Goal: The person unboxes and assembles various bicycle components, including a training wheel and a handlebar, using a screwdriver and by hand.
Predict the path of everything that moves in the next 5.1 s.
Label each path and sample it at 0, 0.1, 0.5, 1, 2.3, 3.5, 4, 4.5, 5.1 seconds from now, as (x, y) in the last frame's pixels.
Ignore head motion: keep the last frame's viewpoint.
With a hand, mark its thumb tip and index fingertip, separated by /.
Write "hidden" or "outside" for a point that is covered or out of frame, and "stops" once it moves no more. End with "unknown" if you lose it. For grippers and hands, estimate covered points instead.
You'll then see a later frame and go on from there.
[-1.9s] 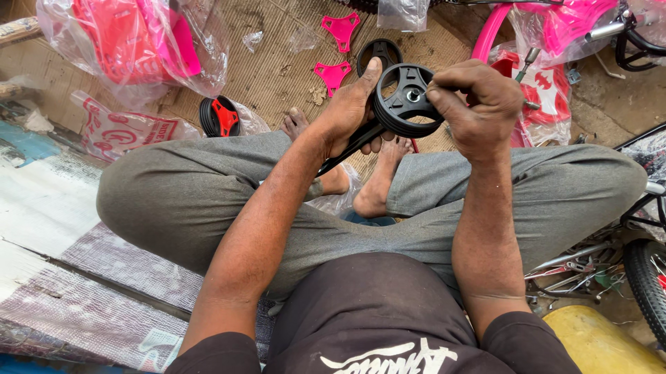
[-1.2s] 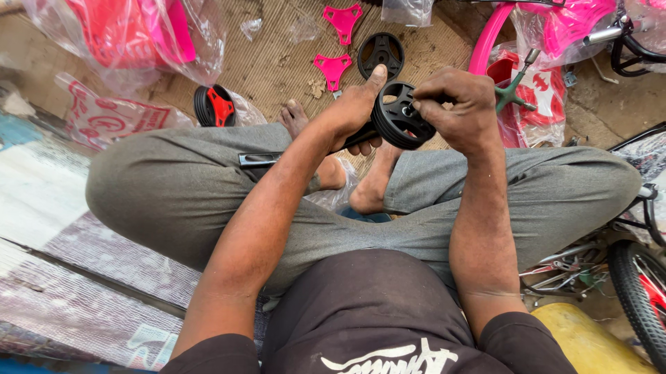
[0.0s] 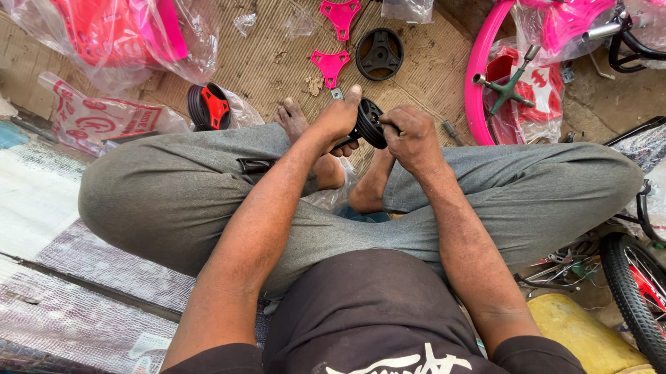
black training wheel with bracket: (371, 123) (371, 123) (374, 121) (375, 120) (393, 118) (412, 204) (477, 221) (488, 234) (491, 240)
red-handled screwdriver: hidden hidden hidden hidden hidden hidden hidden (633, 319) (646, 293)
left hand: (357, 84)/(359, 129) (357, 84)/(359, 128) (360, 83)/(362, 128) (360, 82)/(362, 127) (395, 116)/(377, 130) (405, 218)/(400, 163) (472, 231)/(465, 186) (485, 246)/(468, 195) (481, 253)/(471, 206)
right hand: (388, 125)/(383, 119) (388, 125)/(383, 120) (391, 124)/(387, 117) (391, 124)/(387, 119) (415, 106)/(417, 93) (513, 138)/(519, 130) (509, 191)/(515, 179) (538, 275)/(534, 247) (543, 278)/(528, 247)

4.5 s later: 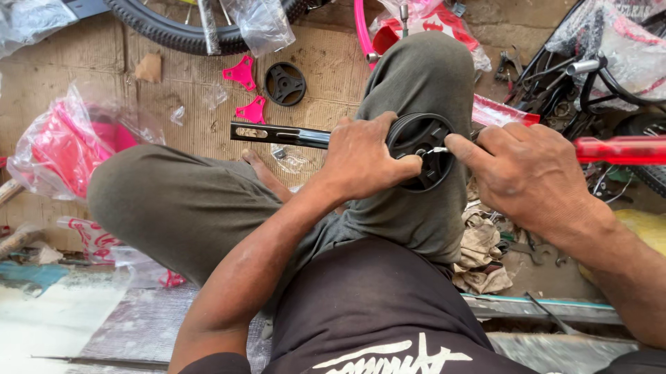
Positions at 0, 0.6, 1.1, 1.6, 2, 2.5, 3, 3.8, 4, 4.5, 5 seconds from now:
black training wheel with bracket: (420, 153) (419, 155) (416, 155) (414, 154) (414, 143) (389, 126) (377, 120) (380, 116) (376, 118) (366, 128) (192, 28)
red-handled screwdriver: (578, 151) (574, 119) (560, 91) (538, 194) (555, 191) (513, 182) (492, 181) (460, 179) (466, 164) (478, 112) hidden
left hand: (417, 162)/(390, 131) (413, 169)/(390, 137) (408, 169)/(391, 135) (409, 163)/(392, 128) (409, 158)/(381, 126) (390, 143)/(363, 116) (377, 137)/(348, 111) (386, 137)/(356, 117) (381, 138)/(350, 118) (365, 144)/(347, 110) (170, 38)/(177, 45)
right hand: (478, 163)/(452, 140) (483, 162)/(456, 143) (480, 161)/(460, 144) (448, 200)/(433, 187) (453, 158)/(452, 147) (426, 144)/(426, 139) (414, 141)/(410, 146) (402, 136)/(404, 124) (404, 134)/(403, 123) (397, 125)/(402, 128) (360, 61)/(355, 58)

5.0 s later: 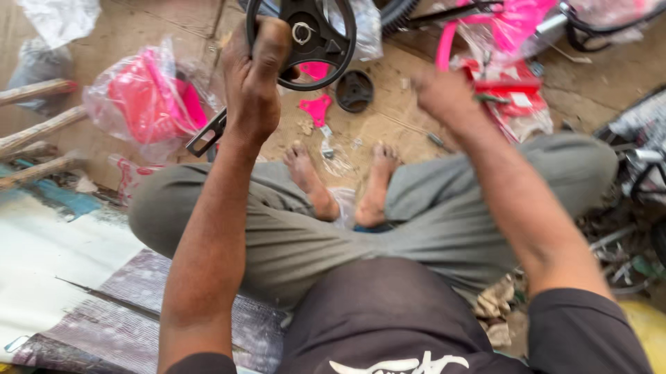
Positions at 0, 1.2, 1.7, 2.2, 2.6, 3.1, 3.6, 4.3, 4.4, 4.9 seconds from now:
black training wheel with bracket: (302, 36) (312, 62) (325, 65) (327, 65) (329, 65) (332, 63) (335, 63) (359, 76) (358, 83) (367, 96)
pink triangular hub cap: (315, 109) hidden (350, 41) (335, 51) (334, 52) (334, 59) (348, 55) (371, 89) (370, 93) (377, 109)
left hand: (283, 42)/(280, 46) (272, 46)/(294, 70) (301, 46)/(306, 72) (313, 44)/(311, 72) (306, 44)/(321, 75) (303, 49)/(323, 77) (350, 78)/(329, 79) (362, 107)/(344, 68) (363, 111)/(342, 70) (384, 137)/(355, 79)
right hand: (424, 95)/(420, 91) (310, 106)/(313, 84) (360, 46)/(360, 36) (343, 63)/(341, 49) (334, 74)/(338, 51) (333, 81)/(331, 63) (350, 69)/(355, 42) (384, 56)/(370, 36) (382, 61)/(368, 41) (386, 95)/(383, 61)

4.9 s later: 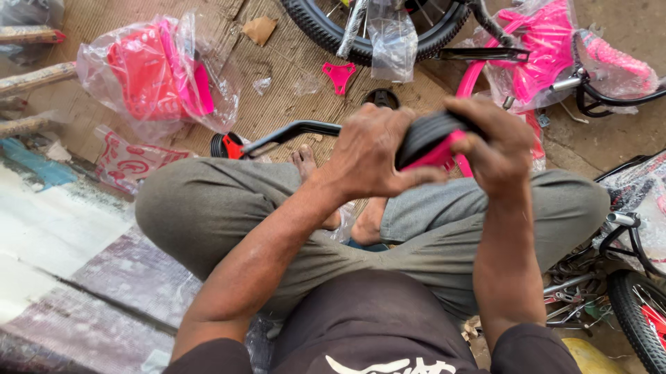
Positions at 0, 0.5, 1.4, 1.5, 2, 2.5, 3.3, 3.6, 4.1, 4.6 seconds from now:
black training wheel with bracket: (432, 139) (398, 224) (360, 275) (360, 273) (363, 259) (355, 247) (358, 235) (358, 238) (355, 238) (366, 267)
pink triangular hub cap: (437, 154) (402, 235) (357, 288) (359, 285) (358, 271) (363, 258) (371, 238) (372, 241) (368, 240) (363, 279)
left hand: (442, 185)/(424, 119) (407, 254)/(396, 198) (382, 305)/(365, 259) (380, 292)/(363, 257) (370, 260)/(362, 246) (353, 268)/(341, 227) (355, 252)/(358, 217) (357, 253)/(358, 220) (357, 251)/(357, 220) (390, 303)/(369, 252)
right hand: (455, 145)/(454, 107) (404, 237)/(414, 195) (361, 287)/(366, 253) (360, 283)/(365, 253) (362, 262)/(367, 242) (369, 242)/(373, 220) (361, 245)/(378, 235) (361, 245)/(377, 240) (361, 243)/(371, 240) (373, 279)/(371, 243)

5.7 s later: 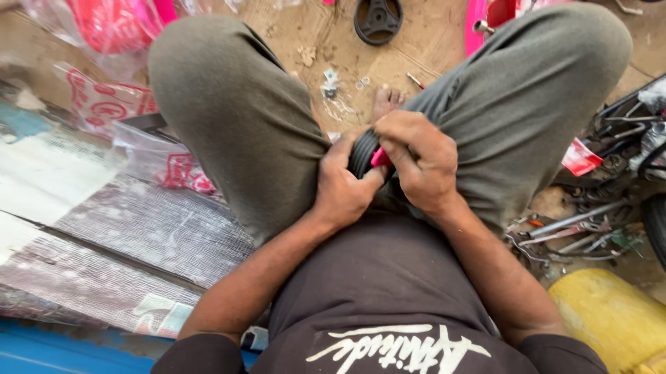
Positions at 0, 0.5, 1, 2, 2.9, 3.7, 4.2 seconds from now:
black training wheel with bracket: (369, 156) (378, 149) (387, 172) outside hidden (164, 91) (164, 91)
pink triangular hub cap: (379, 157) (390, 153) (389, 184) outside hidden (164, 91) (164, 91)
left hand: (385, 168)/(374, 129) (387, 166)/(376, 127) (413, 204)/(392, 158) (53, 199)/(38, 213) (122, 96)/(112, 101) outside outside
right hand: (385, 140)/(386, 132) (387, 162)/(398, 140) (393, 184)/(389, 144) (424, 98)/(414, 98) (388, 48)/(387, 28) outside outside

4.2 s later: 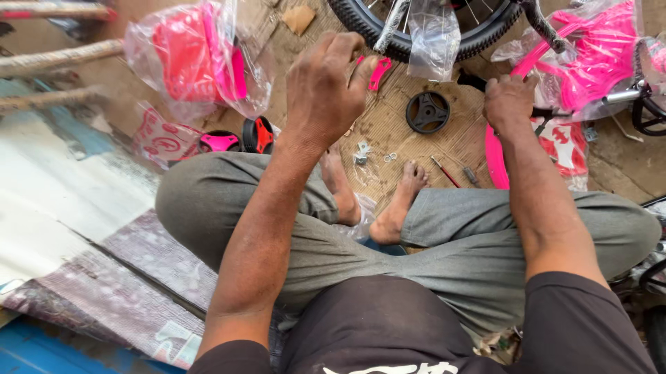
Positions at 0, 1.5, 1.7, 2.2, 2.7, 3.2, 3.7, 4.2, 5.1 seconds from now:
black plastic training wheel: (427, 112) (427, 112) (427, 112) (427, 112) (427, 112) (467, 94) (489, 91) (424, 55) (414, 36)
black slotted metal bracket: (512, 102) (397, 127) (407, 131) (419, 147) (396, 122) (402, 132) (396, 136) (369, 134) (384, 133)
left hand: (374, 58)/(359, 44) (434, 107)/(429, 82) (435, 122)/(431, 96) (451, 142)/(452, 119) (426, 108)/(425, 90) (427, 119)/(418, 97) (428, 122)/(421, 107) (407, 84)/(407, 82) (399, 68)/(414, 83)
right hand: (495, 93)/(497, 89) (434, 114)/(439, 101) (531, 82)/(531, 74) (522, 95)/(505, 89) (454, 88)/(469, 74) (487, 87)/(471, 73) (482, 140)/(511, 38) (425, 116)/(417, 124) (401, 158)/(394, 150)

